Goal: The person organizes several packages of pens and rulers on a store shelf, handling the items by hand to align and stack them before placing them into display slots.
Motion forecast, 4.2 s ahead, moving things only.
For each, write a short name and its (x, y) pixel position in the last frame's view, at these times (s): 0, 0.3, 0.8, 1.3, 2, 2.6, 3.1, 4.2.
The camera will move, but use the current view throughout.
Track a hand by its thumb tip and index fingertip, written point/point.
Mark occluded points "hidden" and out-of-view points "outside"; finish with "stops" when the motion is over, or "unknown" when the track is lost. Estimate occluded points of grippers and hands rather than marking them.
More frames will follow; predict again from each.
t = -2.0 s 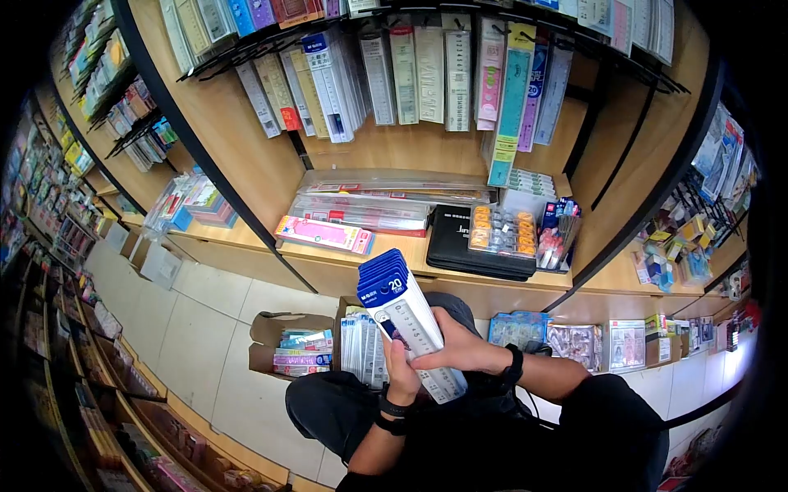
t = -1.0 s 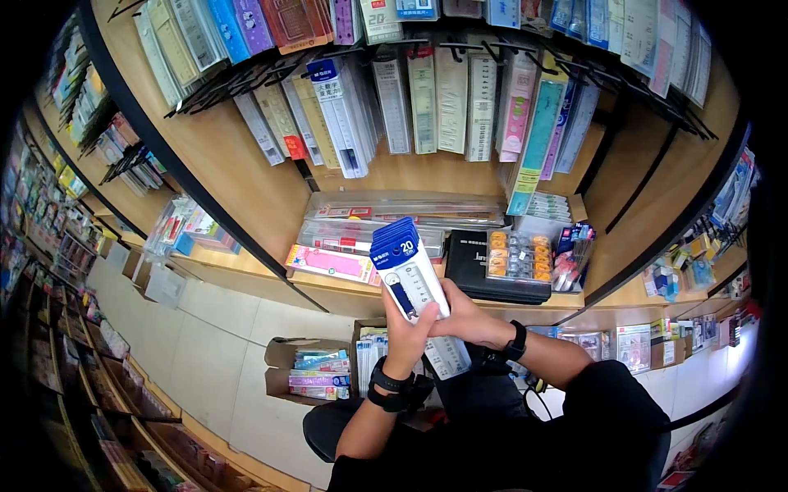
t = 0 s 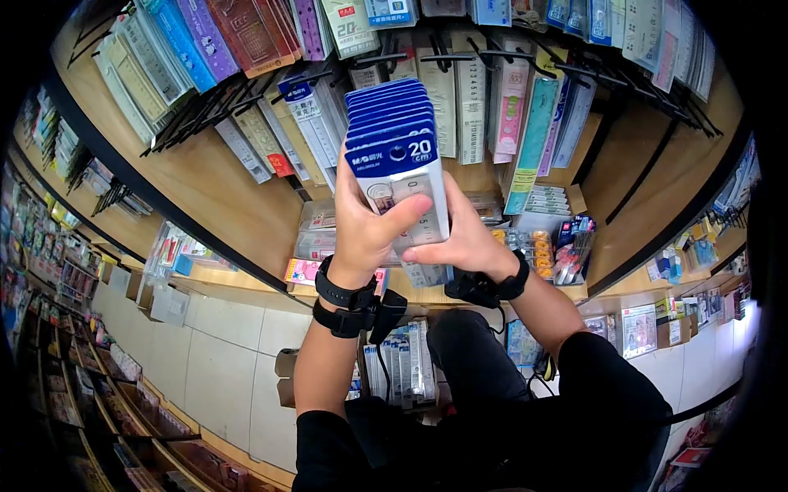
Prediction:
stack of blue-topped ruler packs: (400, 182) (364, 176) (338, 165) (353, 195) (351, 181) (355, 173) (346, 157) (350, 128)
left hand: (428, 197)/(383, 129) (376, 193)/(349, 140) (356, 165)/(329, 132) (358, 147)/(332, 114) (361, 158)/(337, 127) (374, 138)/(348, 121) (377, 143)/(335, 111) (359, 101)/(278, 90)
right hand: (405, 254)/(415, 165) (375, 238)/(392, 155) (350, 226)/(372, 148) (339, 239)/(357, 173) (342, 228)/(361, 163) (348, 233)/(361, 165) (349, 220)/(362, 146) (343, 204)/(375, 133)

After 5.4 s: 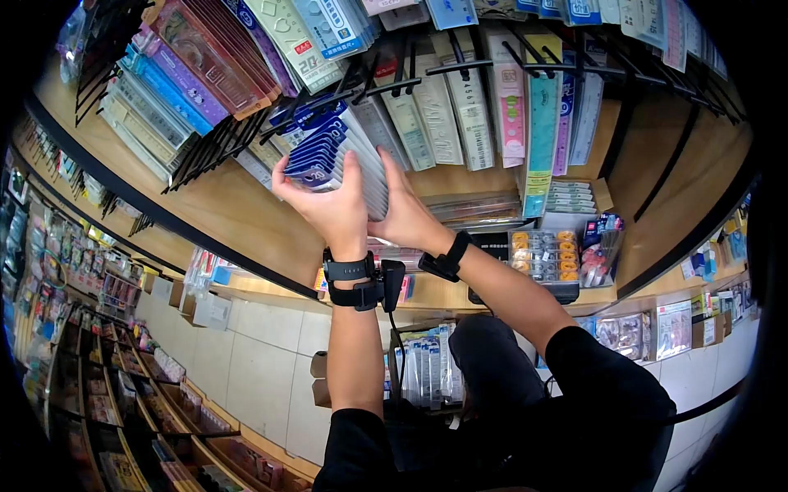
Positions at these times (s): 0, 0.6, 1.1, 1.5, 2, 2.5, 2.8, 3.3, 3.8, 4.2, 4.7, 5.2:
stack of blue-topped ruler packs: (345, 162) (363, 205) (335, 223) (320, 182) (326, 163) (326, 161) (326, 162) (335, 169) (331, 219) (329, 258) (331, 255) (340, 250)
left hand: (350, 149)/(290, 151) (366, 187)/(306, 186) (326, 199)/(267, 188) (348, 164)/(243, 152) (347, 143)/(244, 139) (341, 136)/(256, 130) (340, 136)/(254, 131) (341, 138)/(255, 135) (304, 176)/(225, 184) (267, 224)/(240, 215) (295, 208)/(240, 197) (307, 207)/(244, 193)
right hand: (357, 224)/(385, 144) (372, 248)/(392, 189) (362, 269)/(381, 199) (348, 253)/(364, 178) (350, 234)/(367, 156) (346, 233)/(366, 158) (344, 233)/(364, 158) (360, 241)/(382, 170) (380, 264)/(389, 206) (435, 217)/(402, 233) (392, 317)/(371, 248) (399, 323)/(379, 248)

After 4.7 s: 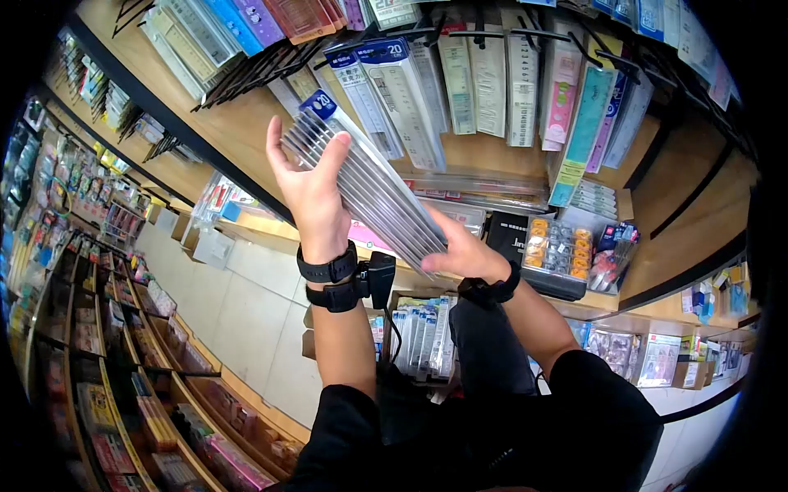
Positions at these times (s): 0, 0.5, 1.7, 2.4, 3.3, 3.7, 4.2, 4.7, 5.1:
stack of blue-topped ruler packs: (367, 191) (376, 188) (384, 135) (392, 117) (393, 112) (384, 111) (387, 105) (391, 140) (379, 173)
left hand: (343, 133)/(282, 117) (357, 134)/(287, 113) (409, 100)/(313, 81) (419, 92)/(324, 71) (418, 94)/(319, 77) (412, 88)/(308, 74) (405, 73)/(310, 65) (395, 94)/(309, 89) (372, 117)/(328, 105)
right hand: (416, 266)/(405, 194) (418, 276)/(411, 197) (407, 233)/(409, 167) (406, 235)/(400, 166) (450, 174)/(412, 176) (430, 187)/(401, 190) (445, 163)/(418, 167) (445, 181)/(435, 178) (436, 204)/(417, 166)

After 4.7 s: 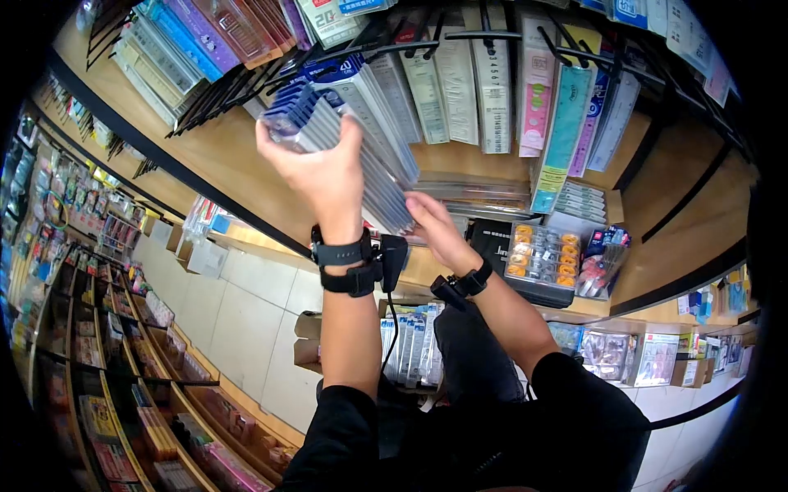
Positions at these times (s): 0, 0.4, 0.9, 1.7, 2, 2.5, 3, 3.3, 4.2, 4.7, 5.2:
stack of blue-topped ruler packs: (351, 160) (333, 199) (306, 224) (305, 235) (314, 236) (323, 249) (338, 254) (312, 269) (320, 169) (337, 159) (346, 146)
blue-topped ruler pack: (378, 121) (378, 121) (358, 156) (381, 118) (389, 106) (356, 118) (356, 118) (356, 118) hidden hidden hidden
small bundle of blue-topped ruler packs: hidden hidden hidden hidden hidden hidden hidden (300, 270) (334, 125) (317, 98) (325, 88)
left hand: (344, 116)/(259, 118) (318, 145)/(277, 135) (288, 172)/(253, 168) (296, 186)/(251, 176) (307, 188)/(251, 175) (313, 208)/(267, 182) (321, 210)/(286, 181) (287, 211)/(273, 197) (350, 148)/(266, 130) (362, 135)/(289, 108) (366, 119)/(300, 94)
right hand: (413, 196)/(405, 192) (396, 226)/(379, 185) (390, 187)/(361, 180) (394, 129)/(384, 141) (397, 118)/(403, 142) (374, 292)/(353, 242) (377, 299)/(359, 261) (387, 287)/(370, 260) (398, 196)/(361, 171) (386, 200)/(357, 176) (386, 189)/(362, 167)

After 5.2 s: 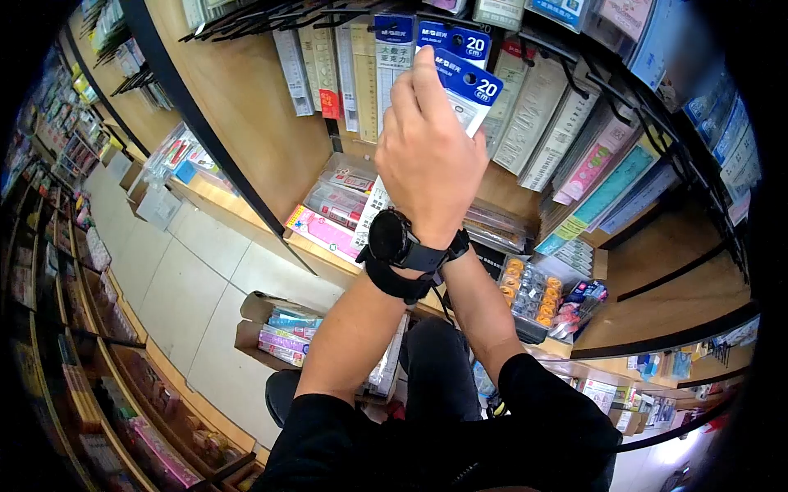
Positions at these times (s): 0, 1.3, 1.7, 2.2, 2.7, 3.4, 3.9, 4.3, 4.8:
stack of blue-topped ruler packs: (441, 133) (419, 120) (435, 138) (443, 115) (449, 97) (449, 82) (379, 39) (399, 31) (393, 31)
small bundle of blue-topped ruler packs: (451, 59) (499, 101) (499, 101) hidden hidden hidden hidden hidden hidden
left hand: (468, 113)/(424, 49) (479, 86)/(346, 36) (480, 121)/(393, 72) (482, 117)/(407, 72) (476, 105)/(412, 61) (473, 110)/(420, 77) (450, 44)/(433, 27) (450, 44)/(445, 34) (446, 43)/(441, 37)
right hand: (436, 192)/(405, 158) (451, 265)/(410, 199) (425, 255)/(412, 209) (420, 243)/(403, 206) (421, 219)/(405, 192) (437, 181)/(439, 169) (458, 57)/(485, 33) (478, 37)/(485, 33) (465, 34)/(475, 30)

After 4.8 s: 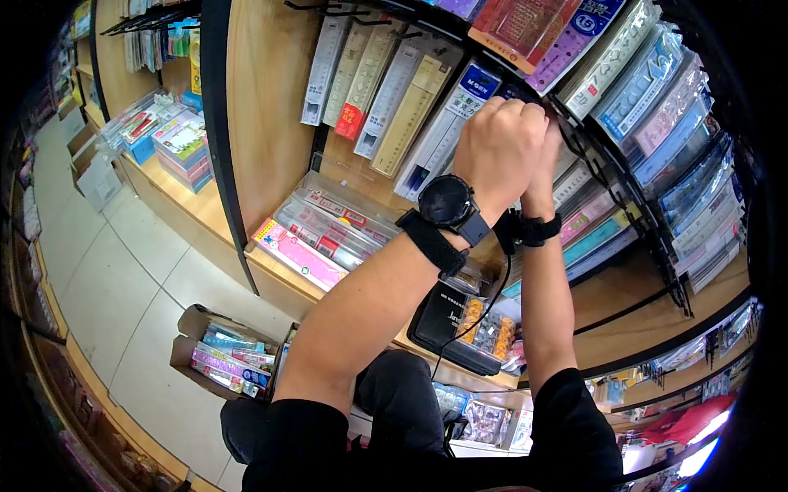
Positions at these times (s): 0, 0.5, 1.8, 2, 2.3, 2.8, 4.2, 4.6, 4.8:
stack of blue-topped ruler packs: (512, 96) (512, 93) (489, 154) (489, 154) (489, 154) (489, 154) (489, 154) (472, 168) (469, 171)
left hand: (540, 122)/(534, 115) (537, 121)/(532, 114) (497, 76)/(479, 74) (497, 77)/(482, 70) (493, 75)/(479, 75) (493, 78)/(480, 75) (217, 340)/(239, 345) (243, 344)/(257, 348) (246, 345)/(258, 348)
right hand: (526, 109)/(528, 106) (522, 104)/(523, 103) (499, 166)/(513, 152) (510, 169)/(514, 159) (514, 175)/(513, 169) (498, 177)/(515, 158) (504, 210)/(517, 189) (519, 104)/(532, 91) (519, 99)/(519, 89)

